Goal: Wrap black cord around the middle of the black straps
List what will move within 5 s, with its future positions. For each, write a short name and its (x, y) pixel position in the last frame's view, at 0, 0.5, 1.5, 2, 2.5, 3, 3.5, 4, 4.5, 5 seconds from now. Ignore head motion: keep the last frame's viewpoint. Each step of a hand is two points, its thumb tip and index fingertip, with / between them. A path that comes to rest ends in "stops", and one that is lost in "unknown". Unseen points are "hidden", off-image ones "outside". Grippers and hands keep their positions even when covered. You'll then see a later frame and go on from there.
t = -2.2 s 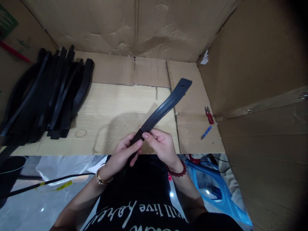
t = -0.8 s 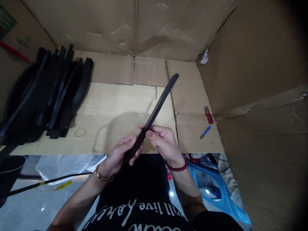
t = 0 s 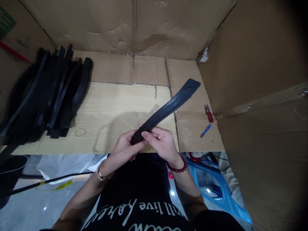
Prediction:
curved black strap: (149, 124) (143, 132) (154, 135) (157, 134) (156, 134) (157, 134) (156, 135) (157, 134) (158, 134) (159, 133)
black cord: (138, 136) (139, 138) (154, 125) (157, 132) (156, 136) (157, 136) (156, 136) (157, 136) (158, 136) (159, 135)
left hand: (149, 141)/(144, 140) (145, 125)/(146, 138) (154, 115)/(167, 126) (153, 158)/(157, 129) (149, 159)/(157, 153) (146, 160)/(152, 159) (145, 162)/(151, 164) (149, 164)/(151, 161) (149, 163)/(155, 163) (153, 161)/(155, 163)
right hand: (142, 133)/(137, 131) (148, 121)/(151, 131) (156, 109)/(150, 113) (160, 108)/(152, 114) (160, 107)/(151, 115) (160, 106)/(150, 114) (158, 106)/(150, 113) (159, 105)/(150, 112) (161, 106)/(151, 113) (163, 105)/(152, 112)

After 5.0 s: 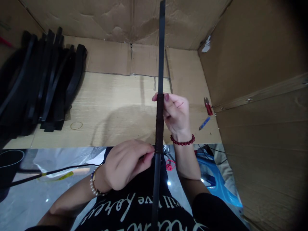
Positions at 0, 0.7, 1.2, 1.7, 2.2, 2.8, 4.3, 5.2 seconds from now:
left hand: (153, 151)/(155, 153) (154, 154)/(157, 155) (146, 153)/(154, 152) (145, 154)/(153, 151) (151, 155)/(156, 152) (153, 151)/(157, 153) (154, 150)/(156, 152) (157, 147)/(162, 142)
right hand: (164, 92)/(152, 102) (166, 93)/(155, 102) (163, 95)/(155, 107) (162, 96)/(154, 106) (166, 94)/(155, 104) (165, 95)/(154, 104) (166, 95)/(157, 108) (171, 93)/(159, 105)

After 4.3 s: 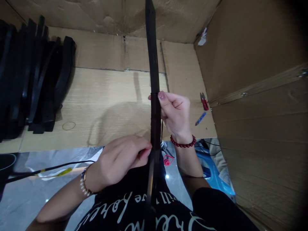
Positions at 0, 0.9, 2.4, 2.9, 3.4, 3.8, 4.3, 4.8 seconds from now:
curved black strap: (155, 121) (159, 120) (157, 121) (158, 121) (156, 119) (150, 112) (134, 104) (137, 111)
black cord: (155, 122) (158, 122) (157, 124) (158, 123) (156, 121) (147, 121) (134, 129) (135, 135)
left hand: (149, 150)/(152, 151) (153, 147)/(157, 141) (148, 147)/(156, 151) (153, 149)/(160, 138) (153, 147)/(154, 135) (146, 117)/(159, 119) (131, 133)/(140, 147) (129, 134)/(134, 157)
right hand: (160, 92)/(152, 106) (165, 90)/(153, 103) (164, 88)/(148, 97) (163, 88)/(150, 101) (160, 88)/(148, 102) (157, 87)/(161, 107) (140, 117)/(137, 122) (139, 119)/(139, 125)

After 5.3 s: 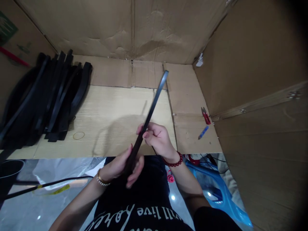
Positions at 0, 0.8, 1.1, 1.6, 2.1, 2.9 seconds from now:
curved black strap: (143, 130) (149, 134) (143, 129) (141, 126) (143, 136) (146, 126)
black cord: (137, 147) (137, 147) (134, 145) (135, 142) (135, 150) (136, 138)
left hand: (132, 144)/(136, 170) (133, 146)/(130, 164) (127, 143)/(121, 163) (142, 149)/(140, 146) (130, 161)/(127, 168) (137, 136)/(134, 154)
right hand: (140, 136)/(136, 135) (143, 144)/(135, 137) (135, 142)/(130, 138) (136, 133)/(139, 141) (138, 146)/(133, 144) (140, 133)/(135, 126)

